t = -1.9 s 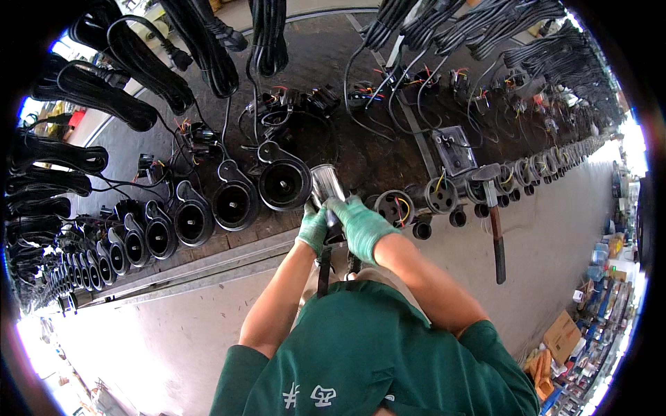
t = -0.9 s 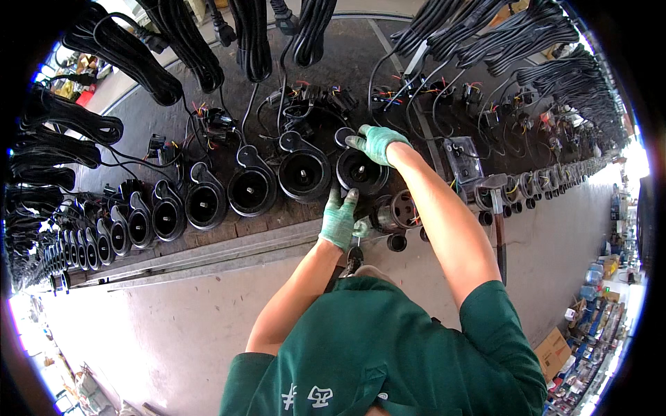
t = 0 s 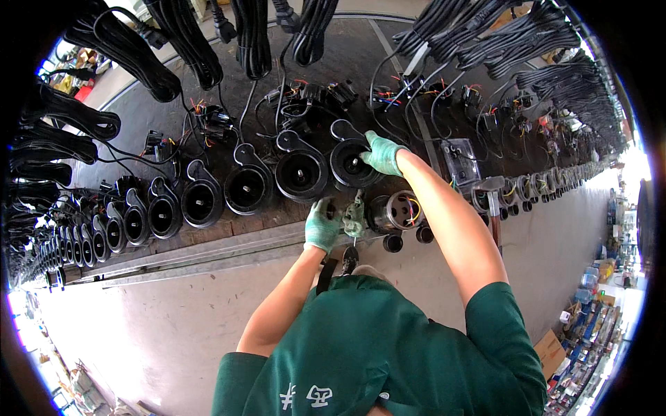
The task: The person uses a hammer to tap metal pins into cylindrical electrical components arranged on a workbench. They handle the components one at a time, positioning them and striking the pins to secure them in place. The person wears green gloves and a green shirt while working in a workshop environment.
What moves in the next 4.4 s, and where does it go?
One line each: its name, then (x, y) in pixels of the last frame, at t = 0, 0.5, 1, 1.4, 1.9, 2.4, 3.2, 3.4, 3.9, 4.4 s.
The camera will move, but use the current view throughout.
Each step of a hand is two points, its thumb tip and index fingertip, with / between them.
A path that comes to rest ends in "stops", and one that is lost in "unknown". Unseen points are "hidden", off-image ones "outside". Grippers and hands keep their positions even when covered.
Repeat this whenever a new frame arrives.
hammer: (494, 216) (494, 216) (494, 216) (494, 216) (494, 216) (494, 216) (490, 235) (459, 234) (451, 227) (454, 225)
crumpled dirty green glove: (352, 216) (309, 221) (268, 288) hidden hidden hidden hidden hidden hidden hidden
left hand: (340, 213)/(331, 197) (316, 233)/(312, 228) (265, 288)/(264, 284) (269, 279)/(264, 274) (290, 274)/(293, 269) (393, 215)/(410, 193) (393, 173)/(399, 180) (391, 171)/(398, 176) (386, 172)/(394, 172) (385, 170)/(392, 169)
right hand: (365, 161)/(366, 145) (369, 161)/(370, 150) (365, 154)/(367, 136) (367, 157)/(370, 137) (472, 186)/(473, 169) (494, 231)/(506, 213) (482, 250)/(483, 237) (457, 248)/(462, 237) (449, 243)/(455, 231) (450, 238)/(457, 227)

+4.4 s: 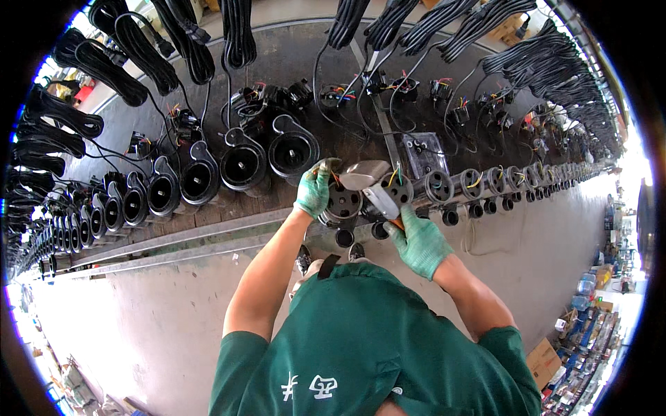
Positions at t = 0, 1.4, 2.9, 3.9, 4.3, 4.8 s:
hammer: (391, 213) (486, 213) (486, 213) (486, 213) (486, 213) (479, 207)
steel cylindrical pump with black base: (341, 202) (330, 207) (348, 183) (346, 149) stops
left hand: (326, 162)/(339, 163) (348, 224)/(318, 196) (348, 194)/(337, 182) (346, 151)/(345, 156) (333, 187)/(334, 183) (400, 179)/(399, 179)
right hand: (390, 228)/(401, 217) (433, 232)/(429, 223) (342, 155)/(346, 140) (359, 152)/(356, 150) (478, 177)/(484, 164) (476, 218)/(483, 204)

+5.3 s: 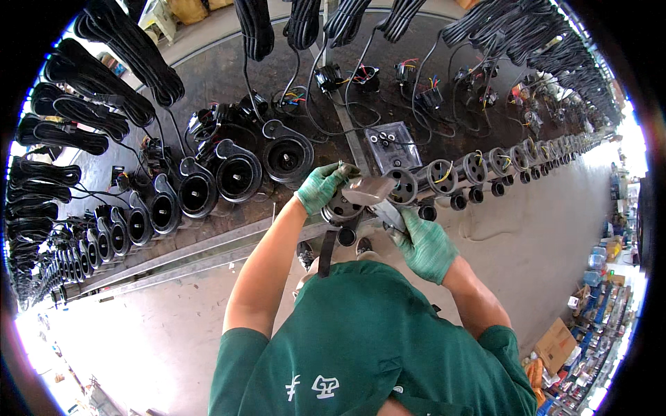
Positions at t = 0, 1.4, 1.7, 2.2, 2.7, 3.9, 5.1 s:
hammer: (395, 222) (377, 213) (456, 205) (489, 191) (492, 194) (492, 194) (484, 192)
steel cylindrical pump with black base: (342, 204) (342, 204) (342, 204) (334, 206) (329, 169) (337, 152) (339, 139)
left hand: (347, 168)/(356, 171) (340, 166)/(349, 169) (335, 171)/(338, 166) (351, 225)/(321, 193) (342, 179)/(320, 168) (339, 159)/(332, 152) (392, 205)/(393, 176)
right hand: (396, 235)/(399, 218) (383, 225)/(387, 214) (443, 205)/(454, 202) (481, 191)/(486, 184) (350, 236)/(341, 219) (340, 127)/(338, 108) (479, 200)/(486, 191)

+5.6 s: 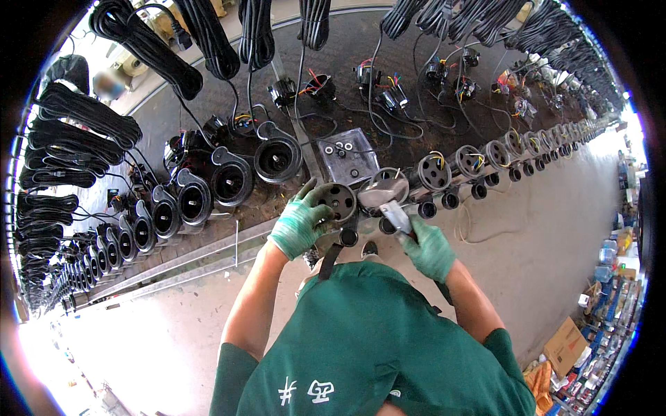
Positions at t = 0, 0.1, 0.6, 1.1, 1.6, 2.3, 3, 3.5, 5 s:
hammer: (404, 226) (393, 226) (371, 219) (371, 219) (372, 213) (459, 196) (498, 166) stops
clear plastic tray of washers: (349, 157) (349, 157) (349, 157) (349, 157) (349, 157) (349, 157) (349, 157) (353, 163) (328, 65)
left hand: (329, 227)/(331, 214) (327, 226)/(330, 214) (331, 228)/(331, 212) (331, 226)/(330, 214) (331, 229)/(330, 216) (326, 228)/(326, 217) (323, 231)/(320, 220) (336, 237)/(331, 223) (348, 241)/(318, 202)
right hand: (401, 236)/(406, 224) (389, 237)/(393, 220) (372, 229)/(381, 215) (372, 222)/(383, 210) (370, 224)/(382, 210) (451, 198)/(458, 190) (468, 152)/(470, 136) (366, 140)/(349, 131) (343, 77)/(339, 78)

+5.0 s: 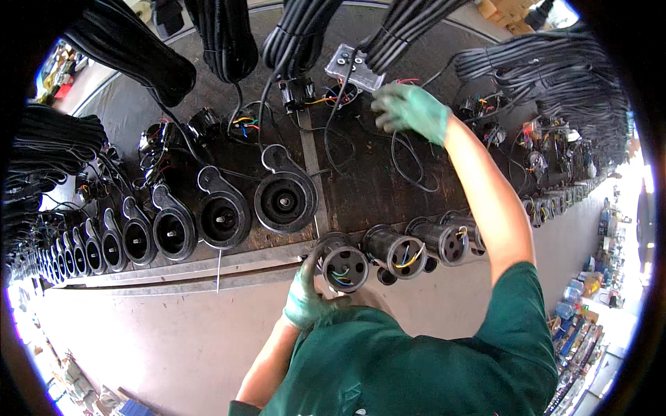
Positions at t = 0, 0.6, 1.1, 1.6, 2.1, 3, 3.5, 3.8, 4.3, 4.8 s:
hammer: (518, 264) (518, 264) (518, 264) (518, 264) (518, 264) (505, 254) (499, 279) (458, 293) (453, 288) (458, 284)
steel cylindrical pump with black base: (342, 265) (337, 214) (333, 224) (351, 182) (346, 182) (347, 187) stops
left hand: (349, 299)/(324, 254) (347, 223)/(327, 196) (319, 202)/(339, 203) (348, 194)/(342, 182) (345, 196)/(343, 186) (391, 266)/(386, 243) (379, 242)/(374, 234) (378, 236)/(374, 228) (381, 237)/(375, 228) (376, 234)/(371, 225)
right hand: (383, 102)/(375, 98) (345, 279)/(343, 265) (341, 226)/(335, 203) (352, 166)/(349, 132) (357, 176)/(340, 140) (498, 254)/(512, 242) (484, 284)/(485, 272) (445, 294)/(451, 279) (440, 290)/(449, 278) (442, 286)/(451, 273)

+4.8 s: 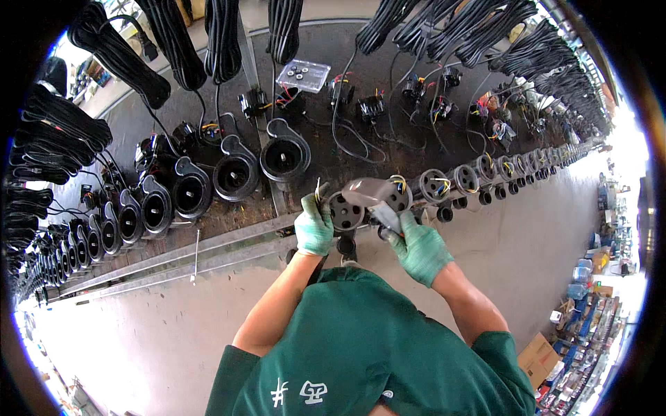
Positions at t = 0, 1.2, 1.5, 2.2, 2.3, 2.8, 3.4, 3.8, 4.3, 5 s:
hammer: (394, 224) (475, 213) (480, 202) (484, 204) (484, 204) (484, 204) (484, 204) (484, 204) (484, 204) (464, 222)
steel cylindrical pump with black base: (346, 212) (346, 212) (334, 216) (328, 173) (327, 174) (328, 208) (333, 162) (337, 152) stops
left hand: (324, 203)/(317, 195) (318, 207)/(308, 197) (349, 239)/(312, 204) (339, 178)/(318, 165) (339, 176)/(318, 164) (305, 193)/(329, 196) (344, 174)/(324, 162) (341, 163)/(326, 155) (344, 192)/(337, 181) (394, 192)/(397, 183)
right hand: (388, 236)/(398, 225) (463, 211)/(471, 209) (472, 206)/(479, 202) (342, 231)/(336, 221) (343, 226)/(336, 217) (334, 187)/(330, 164) (347, 164)/(344, 145) (357, 168)/(355, 147) (484, 207)/(494, 191) (451, 232)/(450, 224)

